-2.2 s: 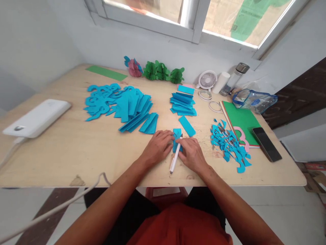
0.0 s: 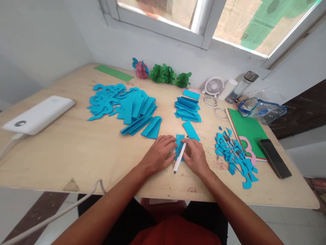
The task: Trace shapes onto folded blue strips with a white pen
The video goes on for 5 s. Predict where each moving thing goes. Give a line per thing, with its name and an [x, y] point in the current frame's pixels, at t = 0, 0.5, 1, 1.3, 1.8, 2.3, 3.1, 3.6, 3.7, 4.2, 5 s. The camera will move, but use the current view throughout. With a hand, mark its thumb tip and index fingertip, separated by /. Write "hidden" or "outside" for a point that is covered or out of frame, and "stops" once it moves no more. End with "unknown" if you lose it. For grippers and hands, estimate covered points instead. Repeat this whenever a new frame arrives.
white pen: [180, 157] [179, 154] [180, 154] [180, 154] [180, 154] [180, 154] [180, 154] [186, 158] [186, 159] [185, 162] [185, 163]

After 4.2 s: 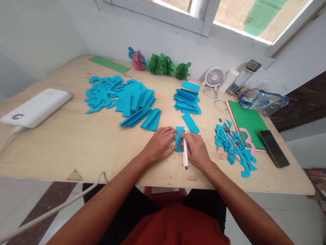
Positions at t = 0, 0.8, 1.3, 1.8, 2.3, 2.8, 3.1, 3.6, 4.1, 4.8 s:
left hand: [175, 146]/[177, 140] [172, 140]/[176, 140] [172, 141]/[175, 139] [169, 137]/[164, 142] [170, 140]/[173, 139] [173, 142]/[179, 136] [174, 144]/[179, 137] [173, 143]/[178, 137] [173, 143]/[177, 139] [173, 142]/[178, 137]

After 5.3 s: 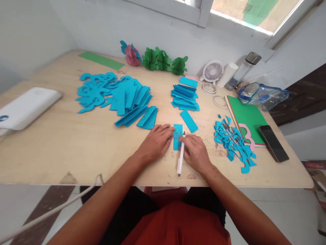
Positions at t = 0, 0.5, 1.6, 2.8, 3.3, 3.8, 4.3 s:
white pen: [181, 155] [181, 156] [180, 157] [181, 157] [190, 152] [193, 125] [192, 123]
right hand: [184, 146]/[177, 141] [183, 145]/[178, 142] [183, 147]/[176, 144] [182, 148]/[175, 144] [183, 144]/[177, 137] [179, 123]/[178, 124] [179, 122]/[179, 125]

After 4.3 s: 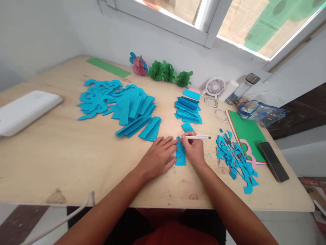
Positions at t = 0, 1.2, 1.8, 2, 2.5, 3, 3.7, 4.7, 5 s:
white pen: [196, 137] [193, 139] [197, 143] [197, 144] [198, 144] [199, 147] [200, 150] [200, 152] [201, 155]
right hand: [183, 136]/[182, 138] [182, 138]/[182, 140] [186, 142]/[185, 144] [186, 143]/[185, 144] [186, 143]/[185, 145] [188, 146]/[187, 148] [189, 149]/[188, 151] [187, 152]/[187, 154] [188, 154]/[188, 156]

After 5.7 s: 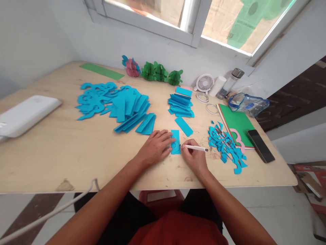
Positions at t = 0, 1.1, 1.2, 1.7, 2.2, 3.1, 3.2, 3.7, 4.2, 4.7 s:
white pen: [195, 148] [195, 152] [196, 153] [193, 155] [192, 157] [191, 155] [190, 155] [190, 156] [193, 155] [195, 155]
right hand: [183, 146]/[183, 148] [184, 150]/[184, 152] [184, 151]/[184, 153] [183, 150]/[178, 147] [182, 152]/[177, 148] [176, 154]/[177, 156] [176, 154]/[176, 156] [177, 154]/[176, 157] [179, 154]/[179, 156] [181, 152]/[181, 155]

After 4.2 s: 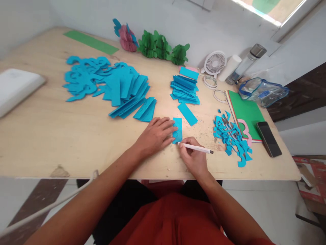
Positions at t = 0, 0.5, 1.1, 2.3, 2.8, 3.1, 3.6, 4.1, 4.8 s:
white pen: [196, 148] [198, 147] [201, 146] [192, 152] [194, 147] [184, 146] stops
left hand: [173, 137]/[177, 131] [173, 137]/[177, 131] [173, 137]/[177, 131] [172, 137]/[176, 128] [172, 138]/[175, 130] [172, 138]/[175, 129] [170, 138]/[175, 127] [168, 141]/[175, 130] [169, 131]/[173, 132]
right hand: [181, 145]/[181, 147] [184, 143]/[183, 146] [186, 142]/[185, 145] [183, 143]/[178, 135] [184, 140]/[180, 133] [178, 135]/[173, 127] stops

